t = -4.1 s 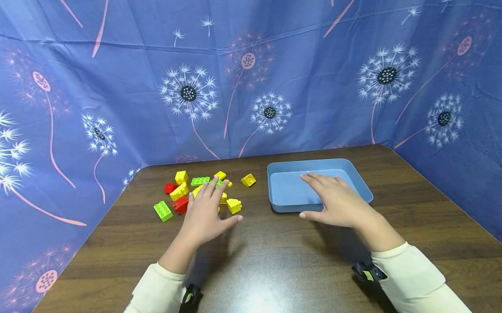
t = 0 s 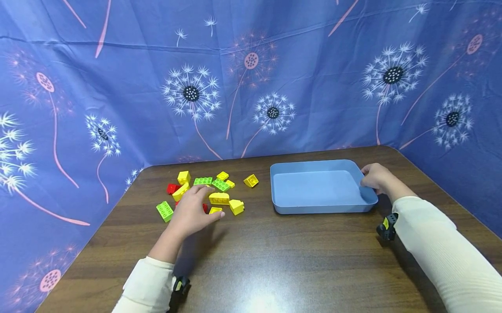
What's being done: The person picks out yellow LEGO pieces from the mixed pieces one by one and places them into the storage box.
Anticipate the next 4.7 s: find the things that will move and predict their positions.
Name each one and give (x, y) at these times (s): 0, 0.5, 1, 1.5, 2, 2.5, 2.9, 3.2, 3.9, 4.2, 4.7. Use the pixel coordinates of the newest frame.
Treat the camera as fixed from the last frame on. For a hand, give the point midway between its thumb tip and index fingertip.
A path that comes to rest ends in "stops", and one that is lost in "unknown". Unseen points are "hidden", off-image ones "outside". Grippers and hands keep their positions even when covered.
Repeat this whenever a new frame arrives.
flat square yellow LEGO piece: (215, 210) (215, 210) (218, 214) (219, 215) (219, 214) (221, 205) (227, 201) (236, 196) (263, 190) (270, 188) (281, 180)
left hand: (223, 204) (226, 213) (224, 221) (223, 219) (222, 218) (224, 208) (229, 203) (241, 199) (270, 193) (277, 190) (288, 183)

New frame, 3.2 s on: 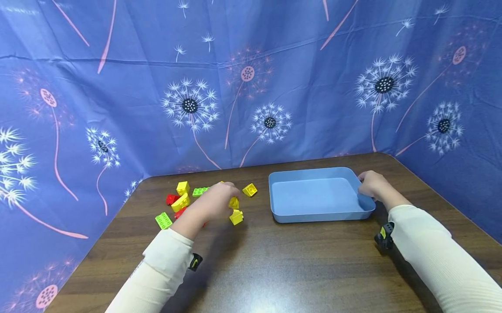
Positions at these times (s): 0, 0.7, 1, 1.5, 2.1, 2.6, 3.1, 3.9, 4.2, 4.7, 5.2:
flat square yellow LEGO piece: (234, 203) (260, 197) (267, 195) (278, 187) (293, 180) (297, 187) (300, 193) (294, 196) stops
left hand: (239, 207) (267, 201) (275, 197) (285, 190) (299, 182) (305, 186) (301, 193) (309, 191) (312, 195) (297, 194) (289, 199)

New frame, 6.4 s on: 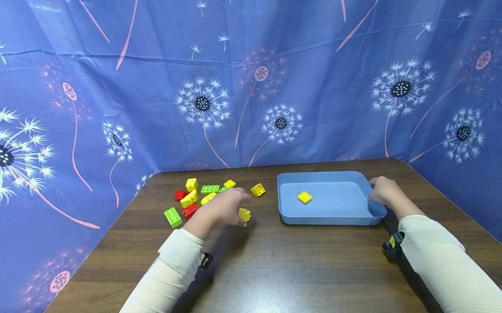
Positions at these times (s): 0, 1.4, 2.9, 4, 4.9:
chunky sloped yellow LEGO brick: (245, 215) (247, 216) (253, 208) (283, 194) (288, 193)
left hand: (253, 216) (251, 219) (259, 212) (289, 197) (296, 197)

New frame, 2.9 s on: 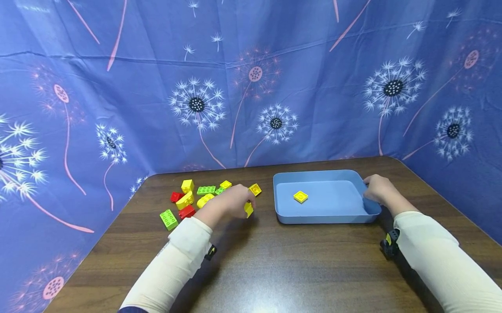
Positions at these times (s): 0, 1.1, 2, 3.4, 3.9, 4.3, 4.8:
chunky sloped yellow LEGO brick: (249, 209) (278, 194) (284, 193) (288, 205) stops
left hand: (255, 212) (285, 197) (291, 196) (298, 202) (288, 197) (274, 192) (263, 188)

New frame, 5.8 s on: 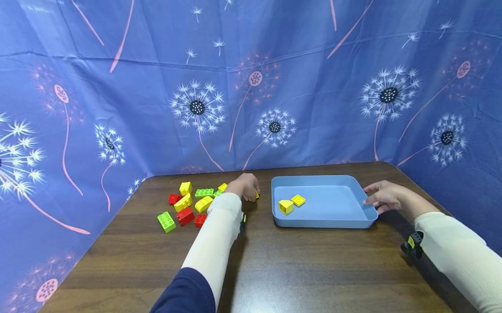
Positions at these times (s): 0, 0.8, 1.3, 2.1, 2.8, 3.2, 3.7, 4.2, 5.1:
flat square yellow LEGO piece: (257, 195) (257, 191) (265, 185) (280, 177) (296, 180) (301, 194) (307, 210) stops
left hand: (259, 199) (260, 197) (269, 190) (286, 183) (302, 186) (306, 198) (312, 199) (303, 198) (286, 200)

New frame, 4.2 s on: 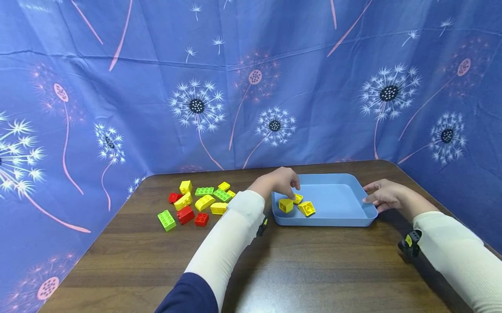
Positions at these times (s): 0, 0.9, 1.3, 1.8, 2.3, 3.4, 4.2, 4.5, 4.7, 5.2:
long curved yellow LEGO brick: (219, 208) (219, 208) (219, 208) (219, 208) hidden (223, 212) (233, 209) (239, 210) (244, 211) (254, 202)
left hand: (302, 196) (285, 198) (277, 204) (265, 211) (250, 210) (229, 214) (238, 209) (244, 209) (249, 209) (260, 199)

